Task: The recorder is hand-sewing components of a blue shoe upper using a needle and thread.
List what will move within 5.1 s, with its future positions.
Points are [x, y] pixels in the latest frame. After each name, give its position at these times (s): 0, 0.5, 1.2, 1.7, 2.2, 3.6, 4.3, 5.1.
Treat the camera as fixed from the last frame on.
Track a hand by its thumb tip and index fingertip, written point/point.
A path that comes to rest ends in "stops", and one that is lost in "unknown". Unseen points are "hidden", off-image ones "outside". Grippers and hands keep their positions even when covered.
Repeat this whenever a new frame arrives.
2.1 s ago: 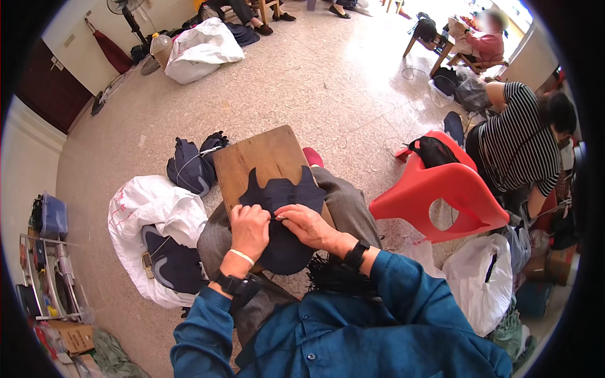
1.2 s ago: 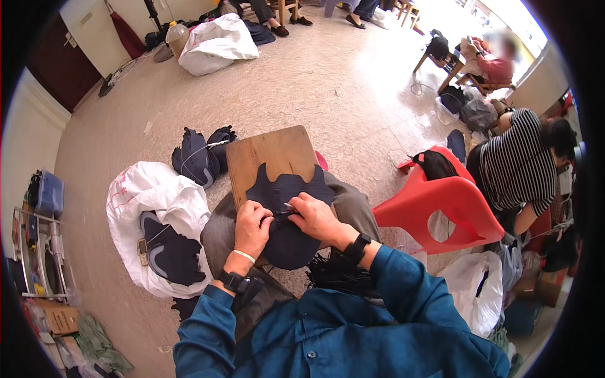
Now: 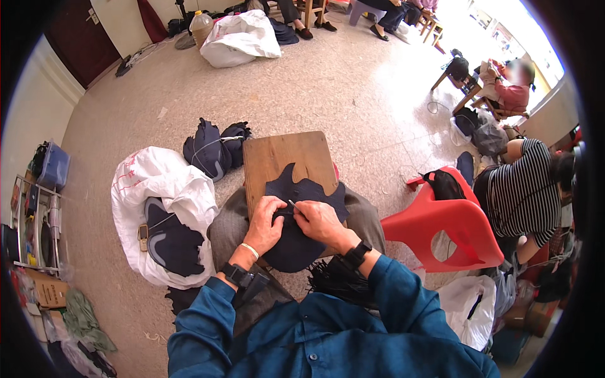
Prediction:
navy blue shoe upper: [294, 227] [303, 221] stops
black shoelace: [290, 213] [315, 215] [329, 210] [312, 215] [311, 220] [316, 215] stops
left hand: [280, 217]/[285, 205] [286, 226]/[284, 205] [316, 226]/[314, 215] [286, 200]/[284, 202] [303, 216]/[301, 214] [313, 223]/[315, 210] [306, 210]/[306, 209] [303, 207]/[303, 205]
right hand: [297, 215]/[300, 214] [358, 204]/[360, 208] [361, 199]/[356, 206] [369, 205]/[364, 206] [325, 221]/[335, 224] [325, 215]/[329, 215] [326, 214]/[326, 212] [330, 207]/[324, 205]

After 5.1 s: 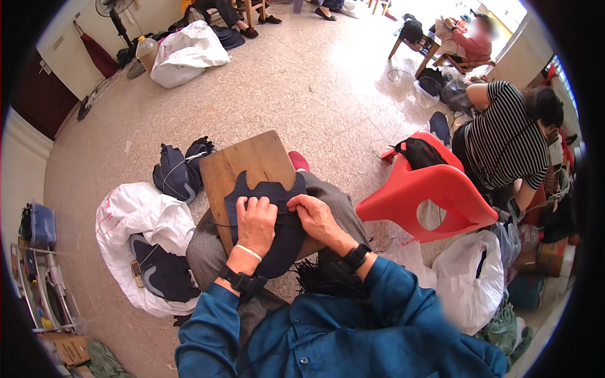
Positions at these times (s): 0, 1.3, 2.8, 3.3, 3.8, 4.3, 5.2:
navy blue shoe upper: [278, 227] [267, 226] [269, 230] stops
black shoelace: [283, 215] [266, 224] [258, 223] [256, 225] [255, 226] [257, 224] [262, 225]
left hand: [271, 212]/[270, 210] [216, 202]/[214, 205] [246, 218]/[243, 218] [245, 217]/[243, 217] [246, 221]/[242, 220] [246, 220]/[243, 218] [250, 221]/[248, 220]
right hand: [298, 206]/[291, 205] [285, 212]/[280, 212] [273, 224]/[273, 223] [272, 232]/[272, 230] [270, 231]/[271, 228] [270, 232]/[271, 229] [274, 216]/[272, 209]

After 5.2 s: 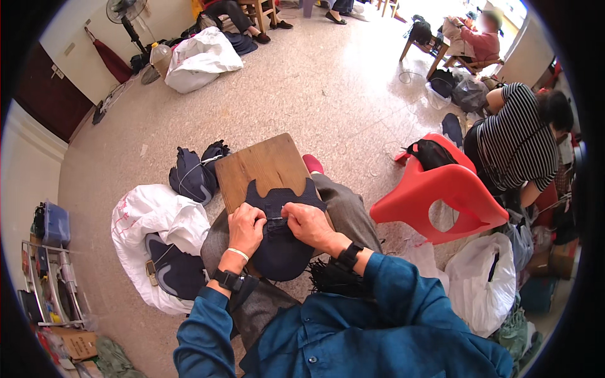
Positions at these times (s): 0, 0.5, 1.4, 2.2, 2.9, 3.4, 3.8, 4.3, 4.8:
navy blue shoe upper: [282, 232] [281, 232] [283, 233] [290, 231] [287, 232] [285, 232] [285, 236] [291, 237] [294, 239]
black shoelace: [275, 225] [272, 222] [279, 225] [291, 225] [287, 224] [285, 225] [285, 228] [294, 230] [298, 227]
left hand: [264, 221]/[262, 220] [263, 221]/[261, 220] [264, 217]/[268, 219] [276, 218]/[269, 215] [276, 214]/[274, 214] [270, 207]/[273, 210] [268, 210]/[270, 212] [288, 219]/[286, 215] [292, 224]/[289, 217]
right hand: [287, 216]/[286, 210] [281, 220]/[284, 213] [292, 221]/[295, 217] [321, 208]/[322, 209] [316, 201]/[313, 206] [307, 214]/[311, 219] [307, 219]/[314, 219] [310, 223]/[314, 221] [314, 217]/[317, 219]

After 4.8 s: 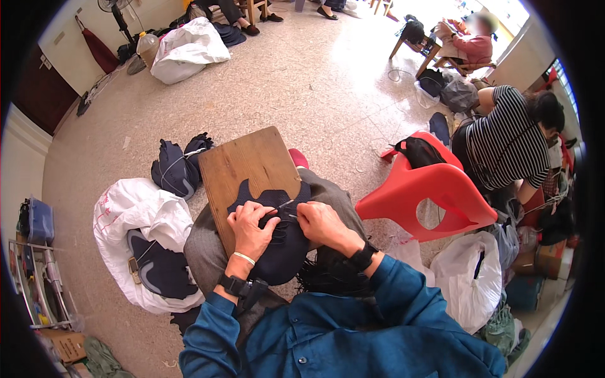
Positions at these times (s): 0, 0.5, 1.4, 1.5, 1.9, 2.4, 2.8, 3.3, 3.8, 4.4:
black shoelace: [284, 224] [286, 218] [285, 215] [283, 215] [281, 218] [281, 218] [283, 220] [273, 225] [268, 227] [267, 226]
left hand: [277, 221]/[274, 213] [283, 225]/[280, 212] [280, 221]/[276, 210] [276, 216]/[275, 209] [274, 216]/[273, 213] [273, 219]/[271, 212] [273, 218]/[275, 213] [260, 218]/[258, 216] [248, 214]/[246, 216] [236, 208]/[236, 203]
right hand: [300, 213]/[303, 215] [295, 213]/[298, 213] [294, 211]/[293, 210] stops

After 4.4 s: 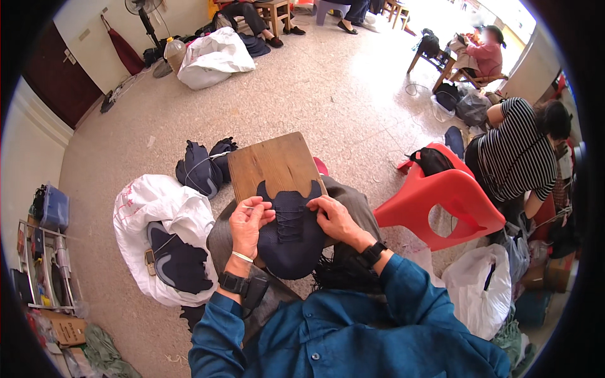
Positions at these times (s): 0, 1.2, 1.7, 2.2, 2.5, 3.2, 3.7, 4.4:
left hand: [261, 203]/[261, 199] [272, 218]/[273, 216] [270, 216]/[272, 217] [274, 213]/[273, 214] [279, 217]/[278, 216] [276, 222]/[272, 220] [283, 224]/[279, 212] [280, 227]/[277, 217]
right hand: [321, 214]/[310, 206] [308, 206]/[305, 202] [306, 220]/[300, 212] [299, 226]/[293, 216] [294, 227]/[291, 214] [299, 222]/[294, 213] [295, 221]/[295, 217] [308, 214]/[310, 214]

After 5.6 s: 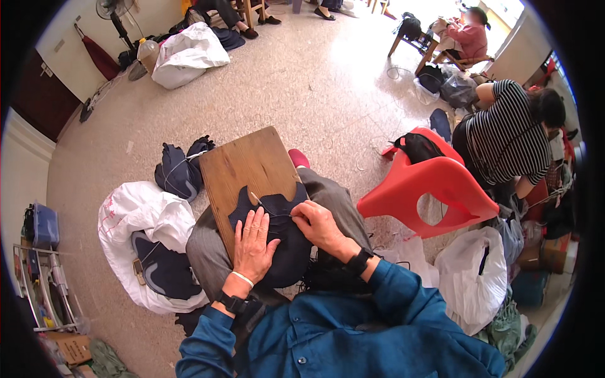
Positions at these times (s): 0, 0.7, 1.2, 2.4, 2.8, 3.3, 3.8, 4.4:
left hand: [276, 239]/[266, 214] [269, 219]/[268, 215] [285, 242]/[282, 236] [297, 248]/[295, 232] [295, 248]/[294, 234] [295, 247]/[294, 233] [295, 247]/[293, 233] [263, 230]/[263, 227]

